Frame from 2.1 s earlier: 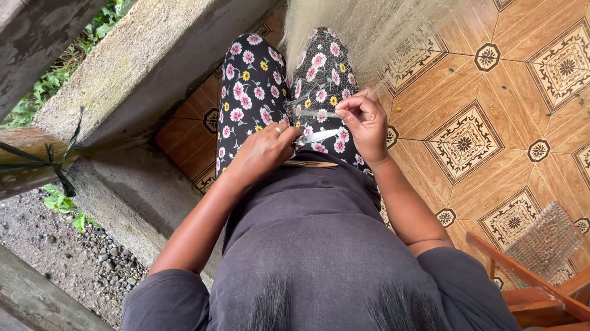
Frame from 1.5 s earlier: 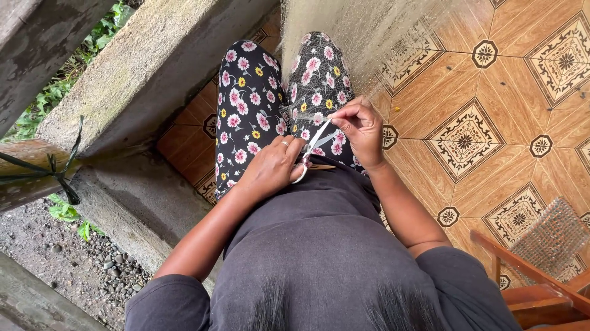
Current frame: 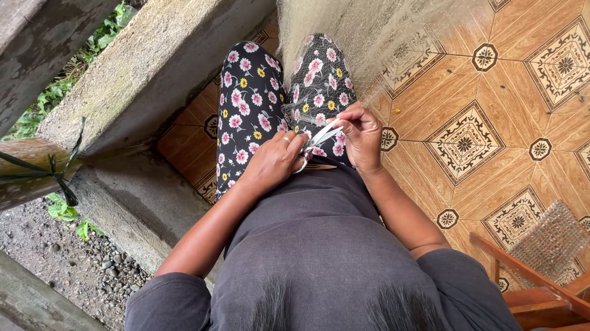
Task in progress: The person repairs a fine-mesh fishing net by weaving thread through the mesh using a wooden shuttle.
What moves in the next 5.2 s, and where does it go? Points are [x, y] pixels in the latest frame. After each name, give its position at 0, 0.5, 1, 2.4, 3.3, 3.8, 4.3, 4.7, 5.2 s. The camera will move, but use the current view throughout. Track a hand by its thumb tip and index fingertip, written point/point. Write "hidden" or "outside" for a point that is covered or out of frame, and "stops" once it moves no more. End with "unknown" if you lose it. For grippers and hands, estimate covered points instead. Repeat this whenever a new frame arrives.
metal scissors: [311, 144] [313, 143] [309, 142] [297, 143] [300, 149] [294, 144] [298, 149] stops
left hand: [302, 158]/[306, 137] [302, 154]/[306, 136] [299, 152]/[303, 136] [290, 156]/[297, 142] [291, 160]/[298, 144] [286, 157]/[291, 143] [290, 157]/[291, 142] [288, 154]/[294, 141] [286, 149]/[291, 139]
right hand: [339, 120]/[341, 116] [337, 126]/[337, 119] [331, 128]/[332, 118] [336, 120]/[349, 117] [325, 130]/[322, 125] [328, 130]/[328, 131] [328, 135]/[327, 137] [326, 138]/[327, 140] [324, 137]/[325, 135]

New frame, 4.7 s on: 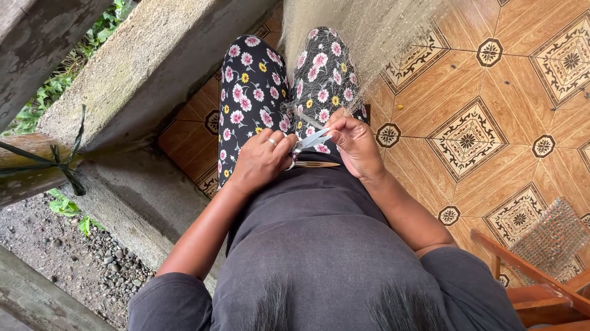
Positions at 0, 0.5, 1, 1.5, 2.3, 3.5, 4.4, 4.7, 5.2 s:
metal scissors: [301, 146] [301, 144] [301, 143] [301, 143] [293, 147] hidden [269, 167] stops
wooden netting shuttle: [312, 165] [312, 165] [312, 165] [312, 165] [312, 165] [301, 163] [311, 157] [275, 112] [291, 91]
fine-mesh fishing net: [350, 44] [349, 44] [349, 44] [347, 43] [343, 43] [336, 47] [341, 39] [344, 36] [340, 34]
left hand: [289, 151]/[294, 138] [286, 147]/[292, 136] [287, 147]/[293, 137] [288, 149]/[294, 139] [274, 157]/[281, 139] [273, 176]/[274, 174] [299, 157]/[300, 156] [303, 127]/[300, 112] [313, 115]/[309, 107]
right hand: [327, 136]/[328, 137] [325, 134]/[326, 133] [325, 135]/[327, 133] [324, 135]/[328, 134] [331, 106]/[329, 105] [326, 108]/[326, 107] [340, 121]/[337, 122] [337, 125]/[335, 124] [325, 115]/[323, 115]

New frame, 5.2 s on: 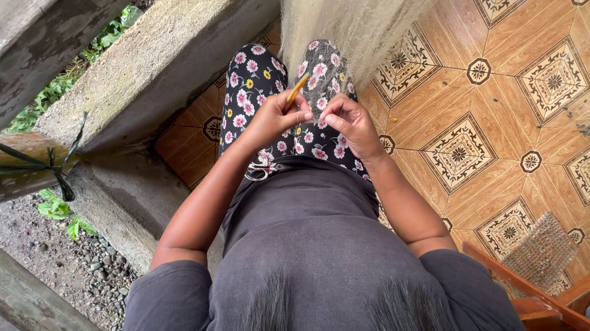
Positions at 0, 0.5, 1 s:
wooden netting shuttle: [293, 95] [272, 79] [267, 77]
left hand: [313, 120]/[309, 112] [294, 96]/[289, 96] [287, 89]/[283, 92]
right hand: [324, 120]/[322, 120] [330, 102]/[325, 99] [332, 103]/[327, 103]

